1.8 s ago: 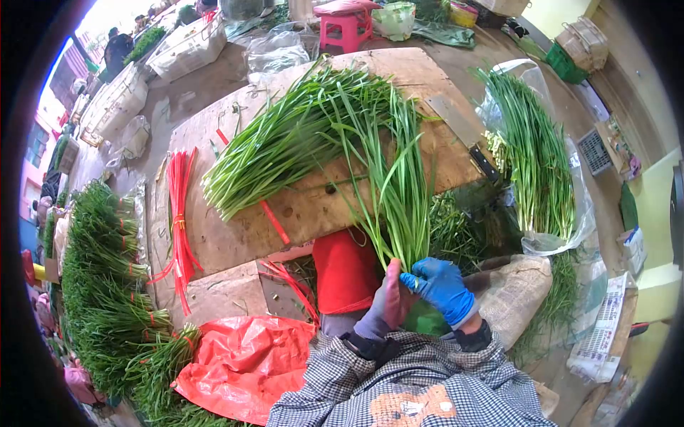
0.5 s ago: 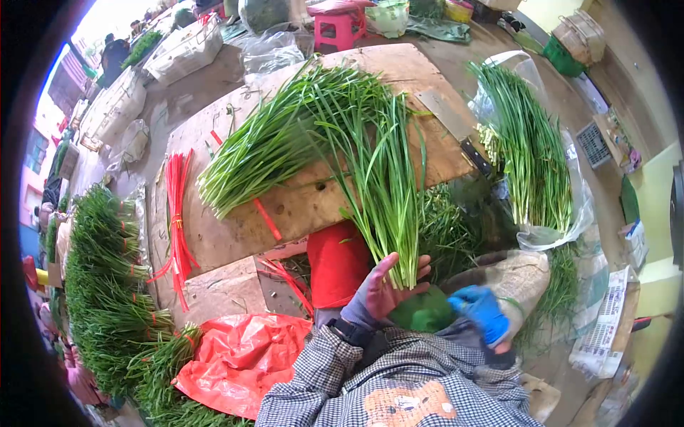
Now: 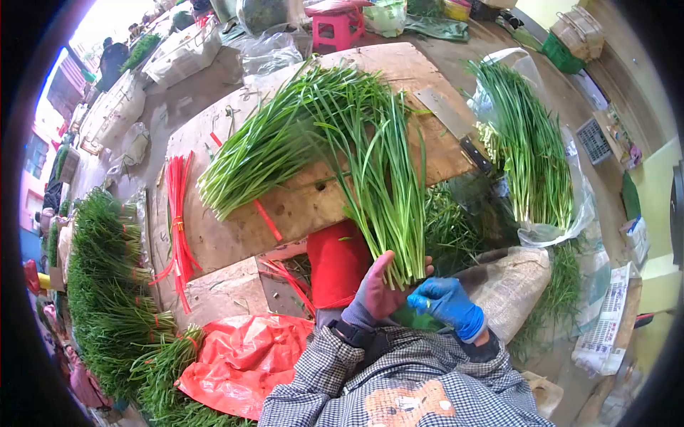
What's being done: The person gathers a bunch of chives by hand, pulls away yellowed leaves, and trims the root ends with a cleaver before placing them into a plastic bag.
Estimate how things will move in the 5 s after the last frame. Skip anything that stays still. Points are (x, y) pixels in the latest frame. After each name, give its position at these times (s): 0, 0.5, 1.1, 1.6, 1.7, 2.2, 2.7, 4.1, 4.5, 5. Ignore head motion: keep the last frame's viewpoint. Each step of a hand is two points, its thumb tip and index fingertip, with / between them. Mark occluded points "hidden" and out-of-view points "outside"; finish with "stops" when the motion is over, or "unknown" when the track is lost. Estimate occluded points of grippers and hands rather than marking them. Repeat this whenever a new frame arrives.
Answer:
small bunch of green chives: (389, 197) (387, 198) (382, 183) (414, 186) (409, 188) (429, 193) (443, 224) (271, 155) (271, 155) hidden
left hand: (387, 251)/(419, 249) (383, 251)/(418, 250) (400, 251)/(418, 247) (397, 263)/(394, 266) (399, 261)/(395, 265) (404, 282)/(397, 280) (354, 282)/(363, 240) (224, 233)/(188, 202) (204, 203)/(189, 199) (242, 197)/(219, 175)
right hand: (410, 300)/(413, 299) (441, 306)/(444, 305) (448, 302)/(451, 298) (421, 280)/(419, 271) (445, 257)/(438, 248) (484, 218)/(487, 195) (492, 226)/(495, 207) (265, 205)/(261, 191) (271, 205)/(268, 193) (281, 191)/(282, 185)

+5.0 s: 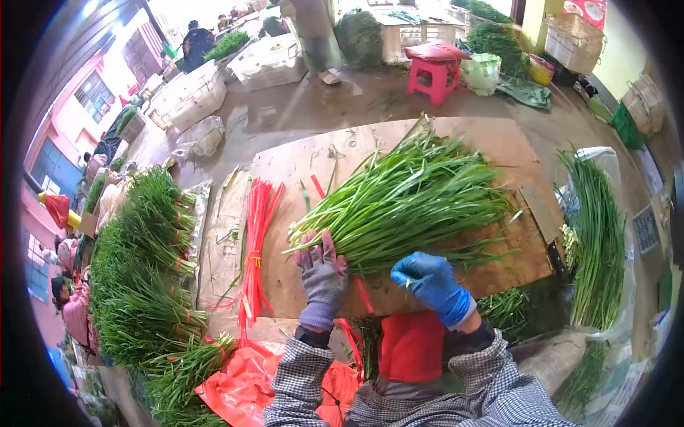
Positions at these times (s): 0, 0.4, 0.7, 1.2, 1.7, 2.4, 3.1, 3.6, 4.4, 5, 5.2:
left hand: (341, 260)/(321, 232) (344, 262)/(322, 234) (343, 262)/(321, 235) (326, 284)/(310, 253) (344, 248)/(322, 221) unknown
right hand: (394, 277)/(397, 271) (362, 261)/(365, 253) (380, 255)/(383, 253) (490, 320)/(496, 315) (397, 285)/(412, 279) (437, 254)/(441, 259) (529, 335)/(533, 321) (571, 326)/(593, 305) (592, 309)/(599, 298) (596, 316)/(607, 305) (581, 305)/(598, 295)

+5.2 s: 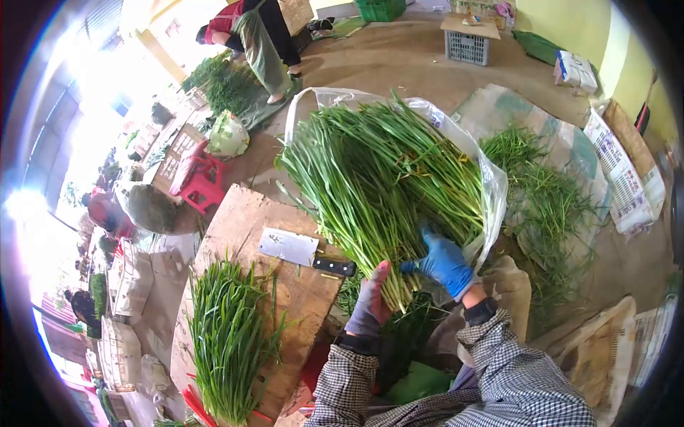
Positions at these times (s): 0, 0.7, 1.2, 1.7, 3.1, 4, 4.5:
thick bunch of green chives: (353, 208) (349, 214) (353, 220) (350, 222) (248, 263) (288, 411) (271, 386)
left hand: (382, 264)/(393, 263) (373, 272)/(386, 266) (366, 279)/(384, 277) (373, 298)/(379, 285) (329, 379)/(311, 345) (388, 418)/(371, 398) (332, 379)/(296, 339)
right hand: (405, 262)/(425, 218) (391, 294)/(398, 281) (406, 311)/(414, 292) (375, 322)/(374, 300) (370, 352)/(341, 291) (333, 390)/(325, 383) (320, 361)/(312, 354)

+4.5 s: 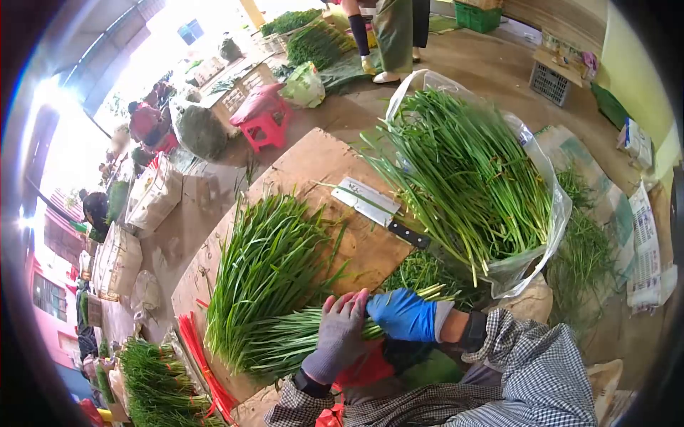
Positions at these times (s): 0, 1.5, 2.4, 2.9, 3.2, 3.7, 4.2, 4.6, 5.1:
thick bunch of green chives: (315, 333) (330, 304) (336, 314) (337, 307) (337, 307) (339, 317) (335, 316) (320, 325) (317, 328)
cleaver with black handle: (375, 208) (376, 202) (388, 220) (367, 233) (366, 239) (368, 228) (360, 237) (366, 235) (372, 269)
left hand: (382, 339)/(363, 289) (340, 288)/(314, 241) (357, 298)/(323, 245) (344, 278)/(329, 254) (340, 278)/(335, 265) (361, 299)/(330, 259) (362, 300)/(327, 255) (362, 299)/(334, 264) (367, 297)/(335, 269)
right hand: (380, 318)/(374, 309) (405, 230)/(403, 211) (409, 254)/(406, 226) (378, 287)/(383, 274) (358, 293)/(372, 260) (358, 275)/(362, 254) (396, 278)/(389, 253) (410, 286)/(407, 266) (405, 308)/(403, 290)

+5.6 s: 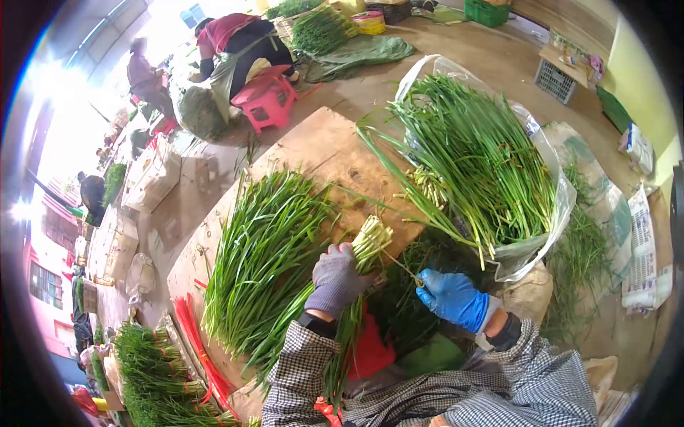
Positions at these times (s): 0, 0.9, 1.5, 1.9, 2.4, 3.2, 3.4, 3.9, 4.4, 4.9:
thick bunch of green chives: (326, 304) (311, 309) (321, 305) (314, 310) (311, 334) (422, 352) (450, 343) (511, 306) (493, 311) (493, 322)
cleaver with black handle: (383, 250) (369, 218) (353, 207) stops
left hand: (376, 277)/(345, 252) (370, 288)/(353, 257) (369, 293)/(355, 257) (369, 291)/(356, 255) (382, 323)/(368, 279) (280, 327)/(260, 312) (277, 334)/(261, 316) (217, 368)/(202, 348) (229, 374)/(226, 365) (244, 380)/(225, 363)
right hand: (419, 290)/(423, 279) (400, 247)/(409, 235) (451, 231)/(452, 231) (480, 211)/(481, 194) (370, 313)/(375, 267) (565, 280)/(561, 235) (602, 275)/(598, 233) (569, 258)/(570, 236) (536, 266)/(536, 242) (574, 281)/(576, 249)

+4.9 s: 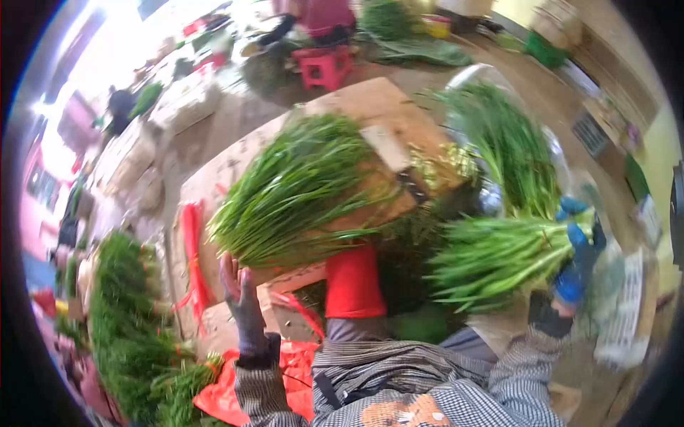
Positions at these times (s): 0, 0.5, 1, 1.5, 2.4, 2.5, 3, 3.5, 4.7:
thick bunch of green chives: (502, 256) (539, 252) (570, 175) (524, 190) (516, 197) (514, 197) (502, 173) (482, 153) (481, 205)
left hand: (243, 272)/(229, 253) (534, 263)/(562, 275) (573, 210)/(579, 218) (519, 226)/(527, 235) (510, 256)/(515, 262) (513, 257)/(514, 260) (493, 236)/(495, 231) (488, 212)/(490, 216) (481, 190)/(497, 200)
right hand: (572, 227)/(574, 205) (611, 251)/(621, 228) (577, 313)/(585, 288) (519, 267)/(517, 262) (518, 261)/(519, 254) (514, 262)/(515, 257) (563, 237)/(567, 228) (540, 229)/(556, 215) (490, 288)/(495, 263)

